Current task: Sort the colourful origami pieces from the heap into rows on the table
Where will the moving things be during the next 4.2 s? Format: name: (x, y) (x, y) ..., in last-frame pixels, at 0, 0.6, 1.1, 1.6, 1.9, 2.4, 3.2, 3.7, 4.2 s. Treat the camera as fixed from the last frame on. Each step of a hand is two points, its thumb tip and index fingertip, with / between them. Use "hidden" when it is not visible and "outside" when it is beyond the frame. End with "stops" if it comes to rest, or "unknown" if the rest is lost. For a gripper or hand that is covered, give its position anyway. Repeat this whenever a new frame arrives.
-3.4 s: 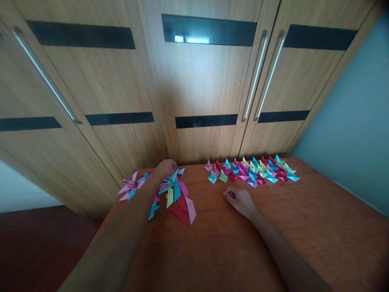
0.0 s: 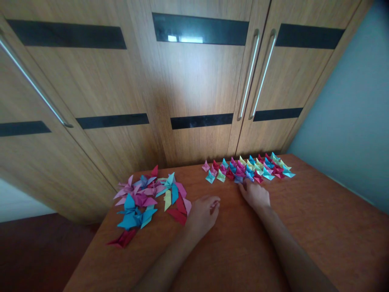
small red origami piece: (124, 238) (124, 238) (124, 238) (124, 238) (124, 239) (125, 241) (208, 211) (210, 206) (214, 208)
left hand: (217, 204)/(222, 204) (173, 213)/(178, 211) (168, 212)/(174, 207) (136, 210)/(132, 201) (139, 217)/(139, 205) (117, 248)/(122, 239) (199, 213)/(205, 213) (204, 206)/(208, 205) (209, 212)/(212, 208)
right hand: (241, 184)/(245, 186) (242, 184)/(244, 187) (231, 188)/(233, 190) (218, 202)/(221, 207) (217, 203)/(220, 207) (218, 203)/(220, 208) (217, 202)/(214, 206) (214, 204)/(215, 205) (220, 201)/(218, 202)

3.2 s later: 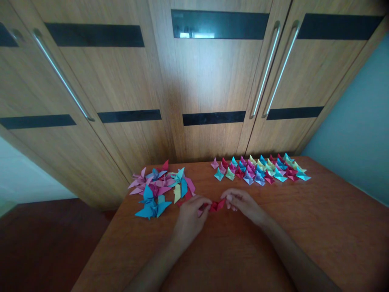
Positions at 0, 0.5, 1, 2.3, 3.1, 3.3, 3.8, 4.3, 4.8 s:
small red origami piece: (217, 205) (219, 201) (223, 203) (240, 173) (239, 178) stops
left hand: (208, 206)/(214, 207) (213, 201)/(217, 200) (218, 206)/(221, 203) (240, 185)/(243, 185) (187, 196)/(192, 193) (175, 197)/(177, 193) stops
right hand: (227, 197)/(223, 201) (224, 199)/(224, 201) (229, 197)/(227, 198) (247, 198)/(245, 201) (234, 197)/(234, 200) (240, 189)/(241, 191) (246, 186)/(247, 183) (246, 186)/(244, 182) (246, 185)/(243, 181)

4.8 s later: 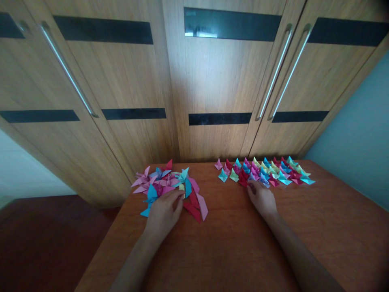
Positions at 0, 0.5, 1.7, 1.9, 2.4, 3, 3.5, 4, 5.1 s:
small pink origami piece: hidden hidden hidden hidden hidden hidden (175, 167) (214, 202) (222, 206)
left hand: (180, 199)/(184, 194) (181, 199)/(185, 194) (160, 189)/(159, 183) (165, 176)/(164, 171) (176, 177)/(174, 175) (175, 177)/(173, 177) (173, 166)/(172, 168) (211, 202)/(214, 203) (215, 209)/(220, 206)
right hand: (251, 187)/(248, 183) (249, 187)/(247, 182) (231, 201)/(228, 202) (231, 201)/(227, 202) (231, 200)/(228, 202) (231, 201)/(227, 202) (231, 200)/(227, 202) (229, 198)/(225, 197) (230, 201)/(228, 205)

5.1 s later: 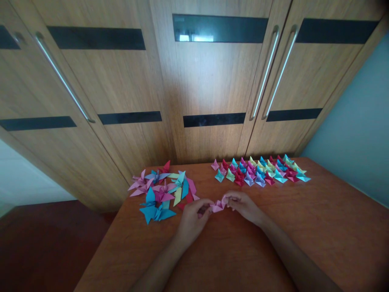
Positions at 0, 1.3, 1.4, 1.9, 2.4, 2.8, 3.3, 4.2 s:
small pink origami piece: (218, 206) (229, 182) stops
blue origami crane: (156, 213) (156, 213) (156, 213) (156, 213) (156, 213) (153, 215) (179, 207) (212, 214)
left hand: (210, 209)/(215, 206) (230, 185)/(231, 186) (230, 185)/(231, 186) (224, 194)/(228, 192) (161, 215)/(163, 208) (147, 211)/(145, 205) (170, 204)/(171, 199) (209, 217)/(213, 215)
right hand: (225, 201)/(223, 205) (236, 198)/(234, 203) (236, 198)/(235, 203) (235, 198)/(234, 203) (227, 199)/(226, 202) (228, 198)/(227, 202) (226, 194)/(219, 198) (219, 209)/(219, 206)

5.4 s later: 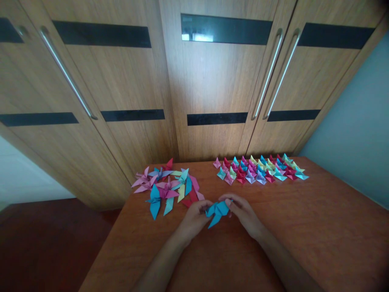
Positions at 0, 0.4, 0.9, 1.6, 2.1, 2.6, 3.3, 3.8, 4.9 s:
blue origami crane: (218, 211) (217, 212) (217, 213) (219, 211) (221, 210) (219, 203) (216, 201) (230, 192) (229, 188)
left hand: (218, 213)/(219, 213) (220, 212)/(221, 214) (222, 215)/(222, 214) (218, 213)/(218, 212) (214, 212)/(215, 209) (211, 206)/(211, 208) (212, 203)/(211, 208) (211, 200)/(212, 209) (212, 205)/(215, 211)
right hand: (227, 202)/(220, 201) (221, 207)/(219, 201) (222, 207)/(220, 205) (229, 210)/(229, 205) (239, 204)/(237, 202) (236, 194)/(235, 194) (229, 201)/(224, 202) (236, 194)/(238, 198) (234, 191)/(238, 193)

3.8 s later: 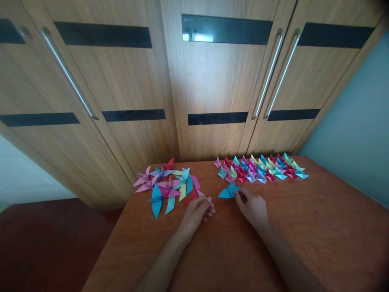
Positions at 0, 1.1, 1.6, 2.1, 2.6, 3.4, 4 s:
left hand: (212, 199)/(213, 208) (214, 204)/(216, 210) (213, 204)/(216, 210) (214, 204)/(216, 209) (214, 204)/(216, 210) (195, 191)/(198, 193) (156, 204)/(155, 199)
right hand: (237, 193)/(238, 197) (234, 190)/(238, 192) (235, 189)/(238, 191) (234, 190)/(238, 192) (234, 190)/(238, 193) (222, 199)/(224, 204) (217, 208)/(219, 214)

